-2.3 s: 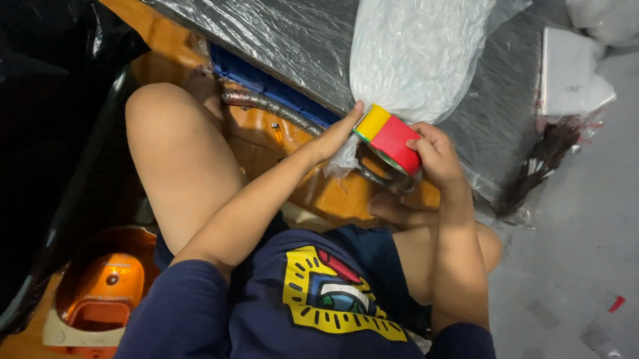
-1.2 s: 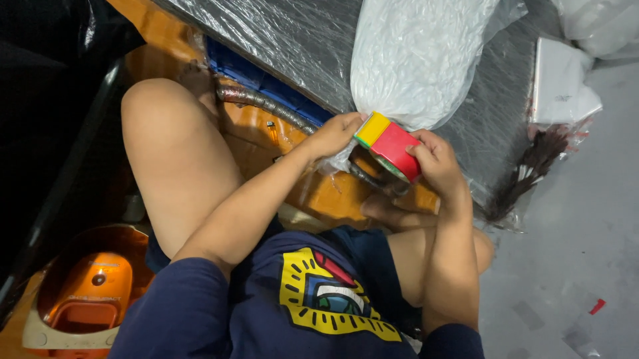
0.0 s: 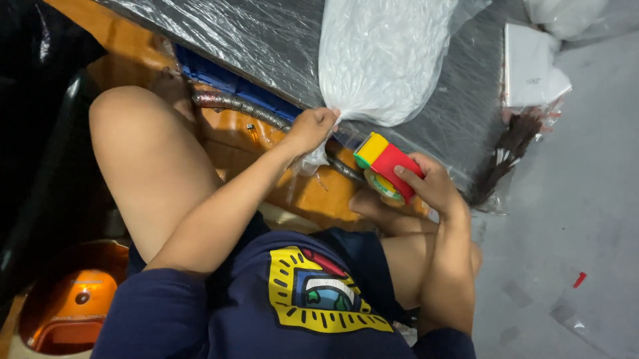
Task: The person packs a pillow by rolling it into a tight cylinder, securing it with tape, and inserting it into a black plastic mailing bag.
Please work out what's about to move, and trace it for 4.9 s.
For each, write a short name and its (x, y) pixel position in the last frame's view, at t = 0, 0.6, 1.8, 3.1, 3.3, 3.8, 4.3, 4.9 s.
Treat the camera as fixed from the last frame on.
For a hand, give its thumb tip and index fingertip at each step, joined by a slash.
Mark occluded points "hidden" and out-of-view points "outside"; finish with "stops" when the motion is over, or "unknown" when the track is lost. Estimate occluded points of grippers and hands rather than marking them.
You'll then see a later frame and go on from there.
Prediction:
white pillow in clear plastic bag: (383, 50) (384, 62) (384, 70) (411, 46) (427, 34) (417, 30) (395, 69) (395, 68)
red and yellow tape dispenser: (387, 167) (397, 180) (380, 190) (366, 196) (397, 207) (500, 120) (485, 130) (485, 130)
left hand: (338, 115)/(339, 129) (336, 115)/(337, 132) (339, 119)/(340, 135) (356, 130)/(352, 139) (352, 134)/(349, 141) (347, 133)/(347, 136) (345, 129)/(339, 147) (346, 130)/(337, 148)
right hand: (398, 170)/(398, 168) (408, 183)/(410, 180) (388, 189)/(395, 188) (366, 192)/(375, 195) (410, 211)/(416, 201) (490, 135)/(504, 138) (460, 134)/(470, 133) (356, 162)/(353, 155)

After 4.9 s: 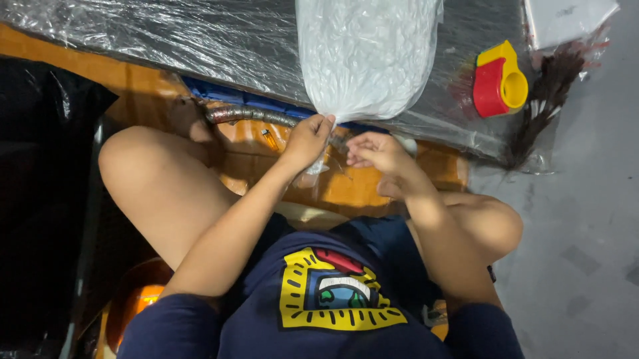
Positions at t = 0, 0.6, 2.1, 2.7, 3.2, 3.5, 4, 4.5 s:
white pillow in clear plastic bag: (366, 44) (368, 45) (356, 38) (351, 36) (348, 38) (351, 38) (359, 45) (364, 44)
left hand: (333, 119)/(330, 139) (328, 122)/(331, 135) (319, 130)/(318, 140) (317, 129)/(316, 138) (322, 138)/(313, 126) (320, 138)/(319, 131) (325, 139)/(328, 133) (343, 127)/(341, 130)
right hand: (355, 147)/(352, 140) (345, 142)/(342, 139) (338, 127)/(351, 133) (290, 116)/(285, 102) (295, 132)/(261, 123) (330, 133)/(313, 114) (354, 142)/(348, 144) (361, 161)/(355, 150)

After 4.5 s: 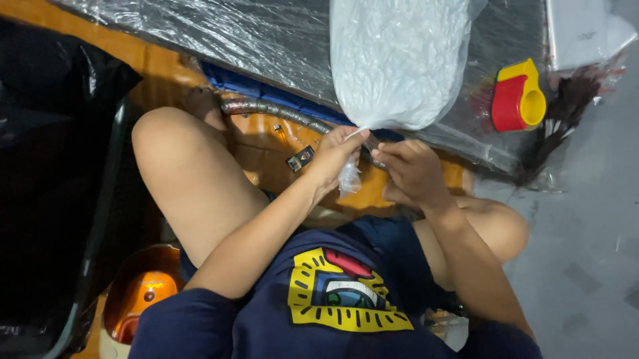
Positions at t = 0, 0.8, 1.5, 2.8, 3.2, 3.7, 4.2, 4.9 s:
white pillow in clear plastic bag: (399, 50) (406, 63) (408, 63) (403, 60) stops
right hand: (382, 166)/(377, 155) (384, 139)/(375, 138) (381, 148)/(383, 143) (381, 152)/(402, 125) (384, 155)/(395, 139) (383, 155)/(385, 160) (383, 153)/(382, 137) (378, 145)/(374, 145)

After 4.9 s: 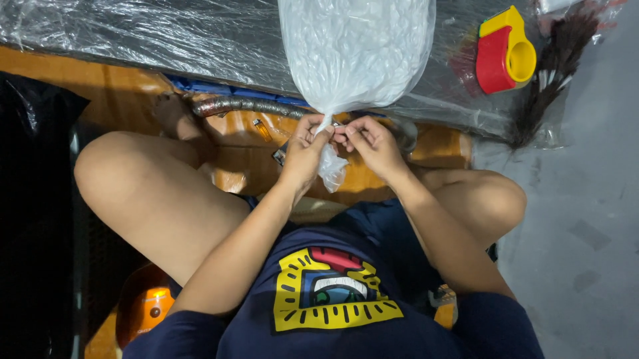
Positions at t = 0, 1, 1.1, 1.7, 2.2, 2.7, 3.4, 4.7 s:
white pillow in clear plastic bag: (356, 40) (352, 38) (353, 37) (356, 19) (353, 16) (368, 11) (389, 8) outside
left hand: (330, 128)/(328, 119) (324, 125)/(329, 126) (321, 125)/(326, 128) (323, 129)/(318, 129) (319, 126)/(313, 123) (333, 123)/(331, 116) (352, 61)/(376, 51) (351, 78)/(340, 41)
right hand: (349, 130)/(345, 130) (326, 118)/(325, 131) (324, 117)/(321, 128) (318, 124)/(317, 132) (349, 143)/(353, 148) (365, 104)/(371, 63) (394, 88)/(398, 55) (344, 95)/(355, 38)

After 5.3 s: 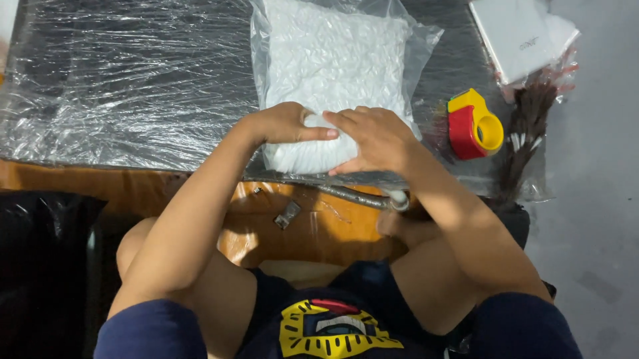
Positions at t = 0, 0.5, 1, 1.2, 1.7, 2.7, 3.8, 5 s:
white pillow in clear plastic bag: (334, 88) (336, 88) (336, 85) (336, 88) (335, 75) (341, 77) (342, 104) (350, 76)
left hand: (332, 137)/(309, 133) (332, 184)/(324, 110) (317, 164)/(313, 114) (322, 163)/(314, 116) (332, 140)/(309, 100) (345, 108)/(323, 78) (348, 80)/(315, 89) (346, 23)/(335, 35)
right hand: (333, 175)/(327, 116) (337, 164)/(329, 120) (339, 171)/(346, 107) (339, 165)/(357, 99) (347, 144)/(364, 95) (351, 114)/(361, 98) (346, 109)/(369, 90) (358, 26)/(361, 41)

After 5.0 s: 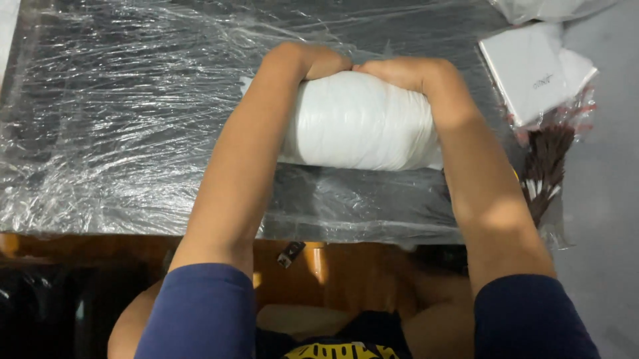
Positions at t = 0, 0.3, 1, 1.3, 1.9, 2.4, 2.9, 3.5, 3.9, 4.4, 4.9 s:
white pillow in clear plastic bag: (354, 120) (352, 121) (354, 159) (357, 199) (363, 216) (368, 213) (369, 213) (364, 206) (351, 179) (350, 183) (349, 175)
red and yellow tape dispenser: (494, 174) (494, 174) (494, 174) (494, 174) (494, 174) (494, 174) (494, 174) (494, 174) (494, 174) (494, 174) (491, 161)
left hand: (349, 69)/(338, 76) (342, 70)/(333, 78) (362, 123)/(329, 116) (355, 252)/(352, 153) (353, 272)/(347, 191) (349, 271)/(350, 202) (349, 269)/(344, 210) (349, 254)/(360, 191) (340, 224)/(343, 163) (336, 224)/(370, 184) (329, 215)/(363, 183)
right hand: (362, 71)/(366, 79) (359, 73)/(365, 79) (363, 134)/(374, 135) (364, 210)/(380, 172) (364, 277)/(384, 201) (364, 265)/(390, 215) (364, 265)/(397, 199) (368, 249)/(390, 198) (360, 217)/(379, 173) (351, 228)/(381, 173) (491, 173)/(513, 163)

